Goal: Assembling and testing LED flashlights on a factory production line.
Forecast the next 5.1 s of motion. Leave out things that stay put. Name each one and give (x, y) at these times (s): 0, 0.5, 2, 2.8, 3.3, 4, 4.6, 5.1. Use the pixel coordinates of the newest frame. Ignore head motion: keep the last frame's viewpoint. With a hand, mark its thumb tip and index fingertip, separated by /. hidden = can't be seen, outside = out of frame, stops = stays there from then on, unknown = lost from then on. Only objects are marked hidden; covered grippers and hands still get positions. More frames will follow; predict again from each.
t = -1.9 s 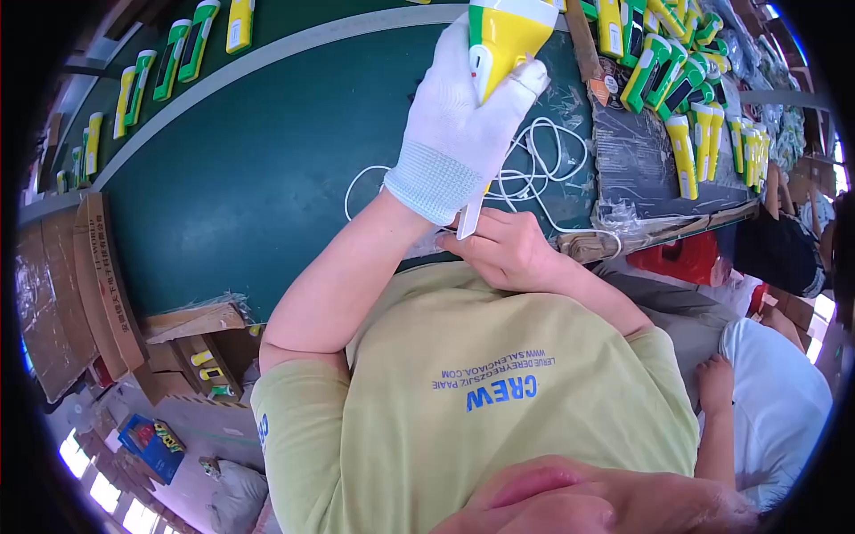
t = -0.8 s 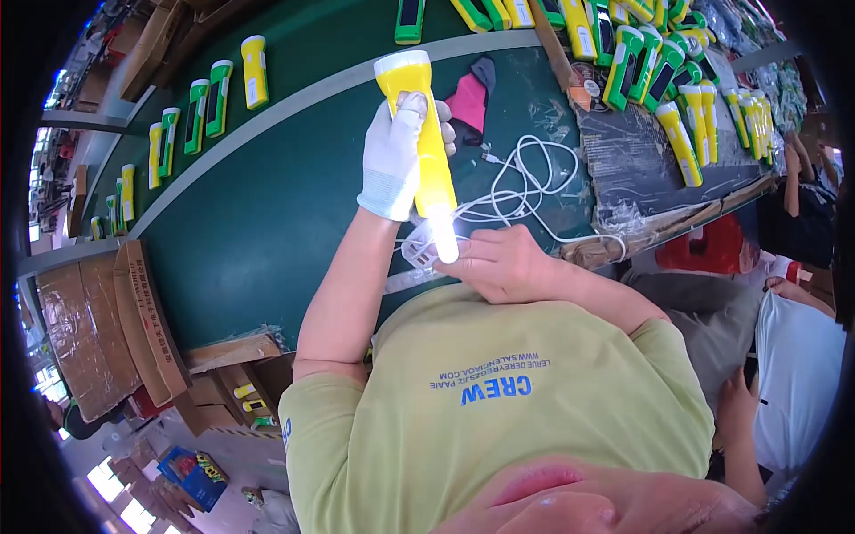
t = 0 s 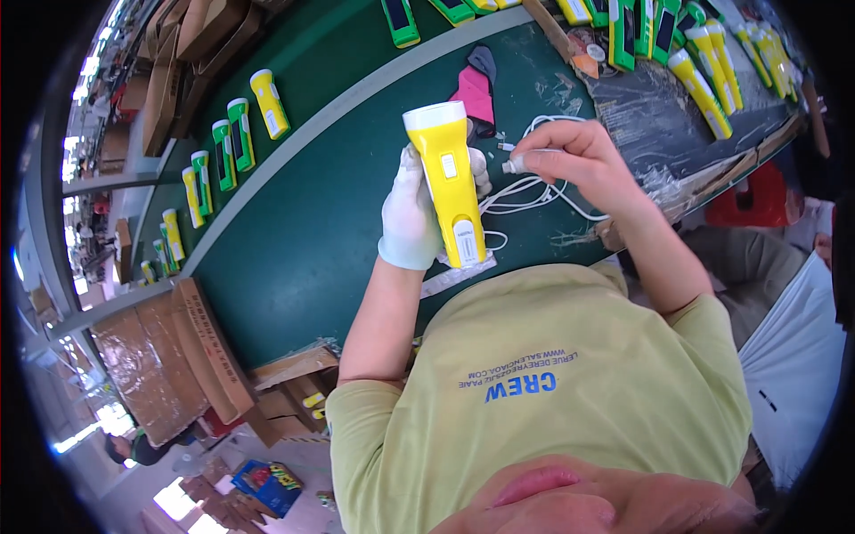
yellow and green flashlight: (450, 184) (442, 198) (431, 124) (703, 66) (700, 69) (816, 172) hidden (523, 70)
yellow and green flashlight: (399, 20) (399, 20) (399, 20) (399, 20) (377, 12) (387, 104) (383, 120) (376, 119)
white USB charging cable: (541, 180) (570, 150) (549, 190) (604, 150) (608, 158) (603, 156) (585, 170) (479, 213)
white bezel ring: (434, 115) (406, 139) (381, 54) (683, 35) (681, 43) hidden hidden outside
silver reflector cup: (443, 116) (406, 133) hidden hidden hidden hidden hidden hidden
left hand: (407, 139)/(460, 127) (399, 173)/(446, 145) (360, 80)/(424, 73) (432, 63)/(414, 44) (368, 34)/(366, 30) (349, 142)/(356, 124) (364, 159)/(353, 146) (412, 172)/(375, 141)
right hand: (530, 158)/(515, 158) (491, 174)/(481, 165) (487, 137)/(491, 139) (713, 95)/(725, 95) (710, 92)/(720, 95) (808, 176)/(771, 103) (801, 172)/(763, 90) (515, 182)/(509, 143)

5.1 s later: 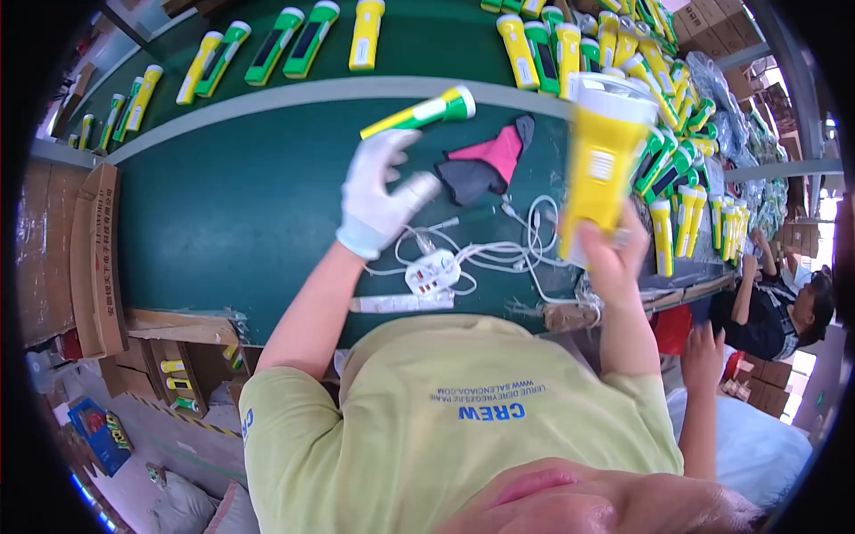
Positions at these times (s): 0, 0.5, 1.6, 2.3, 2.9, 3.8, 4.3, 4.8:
yellow and green flashlight: (600, 167) (388, 187) (323, 264) (293, 127) (239, 146) (277, 116) (283, 106) (282, 106)
white bezel ring: (613, 96) (422, 162) hidden (334, 226) stops
silver reflector cup: hidden hidden hidden hidden (270, 187) (279, 168) (275, 155) (276, 143)
left hand: (434, 186)/(417, 139) (400, 220)/(372, 188) (298, 255)/(333, 258) (287, 193)/(278, 169) (300, 199)/(290, 140) (288, 163)/(276, 156) (287, 151)/(275, 139) (287, 144)/(276, 129)
right hand: (545, 242)/(551, 210) (385, 209)/(401, 169) (353, 254)/(312, 228) (286, 155)/(305, 125) (205, 130)/(230, 102) (263, 142)/(280, 112) (265, 106)/(289, 89) (264, 97)/(293, 88)

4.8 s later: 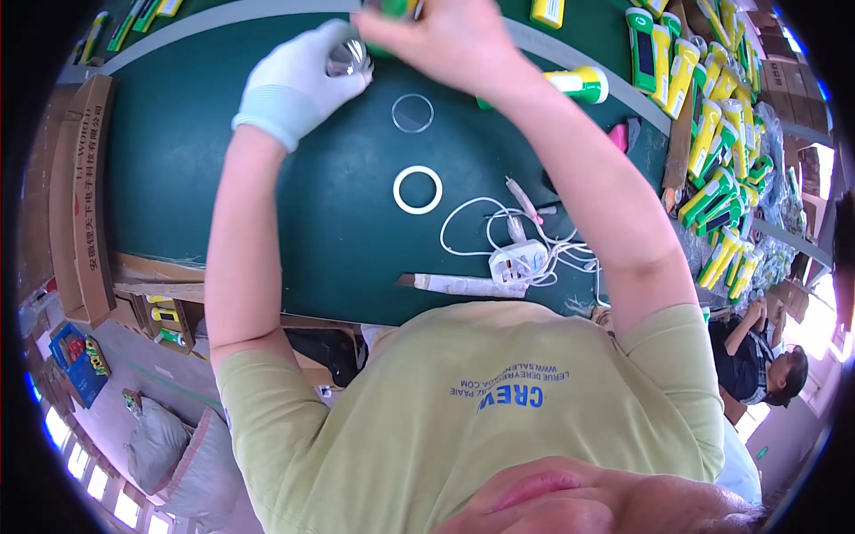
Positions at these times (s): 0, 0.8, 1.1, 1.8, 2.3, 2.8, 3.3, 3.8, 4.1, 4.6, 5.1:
yellow and green flashlight: (390, 13) (404, 19) (466, 4) (540, 295) (462, 243) (480, 278) (386, 297) (332, 272) (419, 292) (546, 329) (515, 344)
clear round lens: (413, 113) (413, 113) (413, 113) (413, 113) (413, 113) (413, 113) (413, 113) (411, 104) (489, 120) (570, 256) (553, 275)
silver reflector cup: (349, 59) (350, 46) (394, 35) (554, 227) (526, 259) (499, 288) (370, 294) (329, 273) (419, 292) (540, 307) (513, 325)
left hand: (365, 64)/(350, 40) (369, 61)/(357, 28) (375, 77)/(344, 25) (551, 336)/(552, 257) (494, 283)/(480, 196) (500, 326)/(511, 226) (405, 341)/(380, 220) (357, 312)/(316, 210) (448, 315)/(423, 244) (567, 284)/(557, 269) (544, 301)/(530, 285)
right hand: outside outside outside (614, 224)/(562, 179) (497, 313)/(491, 308) (487, 300)/(481, 281) (505, 236)/(510, 147) (413, 118)/(426, 80) (523, 113)/(506, 114) (584, 245)/(571, 216) (575, 285)/(578, 246)

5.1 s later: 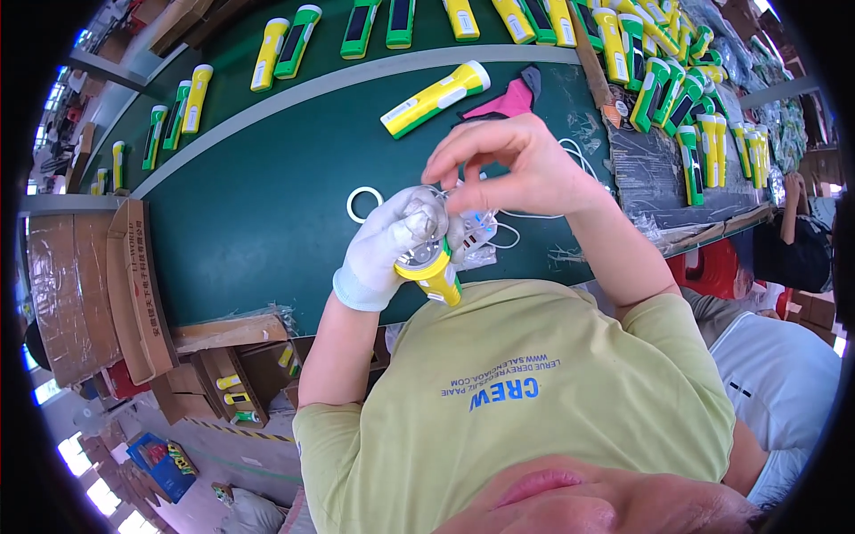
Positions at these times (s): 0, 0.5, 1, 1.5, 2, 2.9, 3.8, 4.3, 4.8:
yellow and green flashlight: (432, 268) (346, 293) (399, 290) (416, 278) (428, 287) (419, 267) (417, 288) (417, 274) (450, 262)
white bezel ring: (365, 204) (365, 204) (365, 204) (365, 204) (365, 204) (365, 204) (365, 204) (351, 174) (427, 268)
clear round lens: (430, 198) (311, 249) (345, 225) (381, 208) (401, 208) (408, 220) (416, 287) (416, 275) (445, 260)
silver reflector cup: (419, 251) (331, 286) (364, 270) (395, 258) (405, 264) (421, 266) (421, 286) (421, 274) (459, 256)
tape-wrapped utility knife: (477, 258) (429, 268) (444, 184) (448, 207) (445, 231) (476, 183) (432, 148) (438, 157) (438, 157)
left hand: (416, 214)/(434, 221) (310, 260)/(325, 250) (335, 234)/(360, 240) (369, 223)/(395, 218) (384, 225)/(413, 218) (409, 237)/(421, 231) (457, 302)/(419, 254) (451, 310)/(431, 243) (482, 274)/(459, 237)
right hand: (456, 198)/(435, 166) (439, 271)/(435, 265) (434, 220)/(417, 181) (433, 239)/(411, 198) (444, 254)/(399, 186) (432, 224)/(443, 220) (409, 171)/(431, 156) (388, 207)/(383, 189) (470, 272)/(417, 246)

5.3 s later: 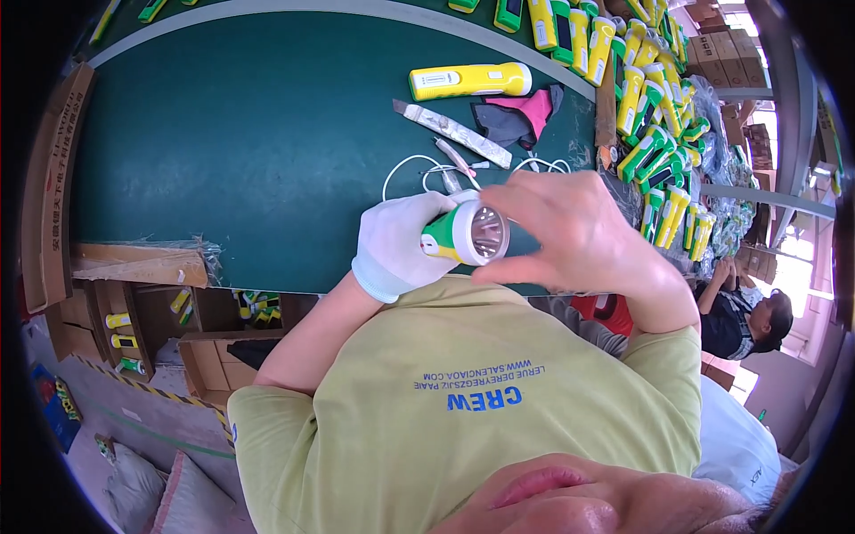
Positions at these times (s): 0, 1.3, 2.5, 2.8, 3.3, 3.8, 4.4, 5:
yellow and green flashlight: (458, 234) (459, 209) (524, 271) (531, 238) (535, 167) (519, 178) (509, 176) (516, 182)
white bezel ring: (481, 232) (480, 180) (573, 209) (563, 183) (546, 145) (528, 110) (535, 110) (533, 118)
clear round lens: (488, 232) (479, 175) hidden hidden hidden hidden hidden hidden
silver reflector cup: (488, 232) (478, 177) hidden hidden hidden hidden hidden hidden
left hand: (473, 248)/(453, 210) (494, 240)/(478, 207) (543, 300)/(543, 258) (536, 262)/(534, 233) (541, 197)/(548, 158) (525, 164)/(526, 154) (509, 145)/(525, 154) (522, 148)/(530, 156)
right hand: (492, 278)/(490, 199) (507, 209)/(499, 147) (581, 215)/(538, 186) (552, 232)/(575, 225) (557, 159)/(571, 135) (510, 239)/(545, 180) (499, 220)/(505, 170) (526, 205)/(500, 182)

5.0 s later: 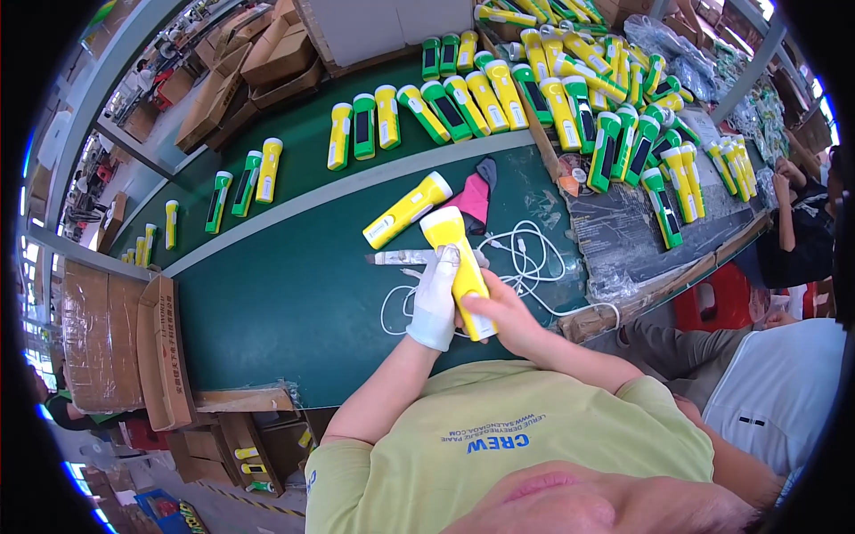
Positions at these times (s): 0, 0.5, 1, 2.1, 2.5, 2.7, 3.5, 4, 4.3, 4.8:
yellow and green flashlight: (461, 274) (453, 277) (451, 284) (443, 233) (441, 238) (437, 255) (669, 172) (658, 176) stops
yellow and green flashlight: (407, 210) (407, 210) (407, 210) (407, 210) (407, 210) (407, 210) (407, 210) (411, 206) (360, 196) (399, 202)
white USB charging cable: (528, 258) (528, 258) (528, 258) (528, 258) (528, 258) (528, 258) (528, 258) (516, 257) (505, 274) (514, 247)
white bezel ring: (441, 219) (436, 230) (427, 226) (425, 178) (419, 185) (401, 203) (657, 144) (650, 148) stops
left hand: (444, 248)/(468, 244) (486, 266)/(467, 252) (458, 273)/(466, 241) (430, 212)/(454, 218) (428, 215)/(452, 217) (408, 215)/(438, 205) (379, 217)/(391, 208) (401, 230)/(390, 204) (353, 209)/(365, 206) (387, 238)/(382, 220)
right hand: (471, 289)/(456, 278) (474, 314)/(460, 314) (498, 304)/(452, 336) (450, 283)/(447, 286) (468, 261)/(444, 289) (484, 253)/(444, 301) (663, 193)/(687, 192) (535, 261)/(532, 255) (454, 274)/(455, 265) (502, 183)/(494, 193)

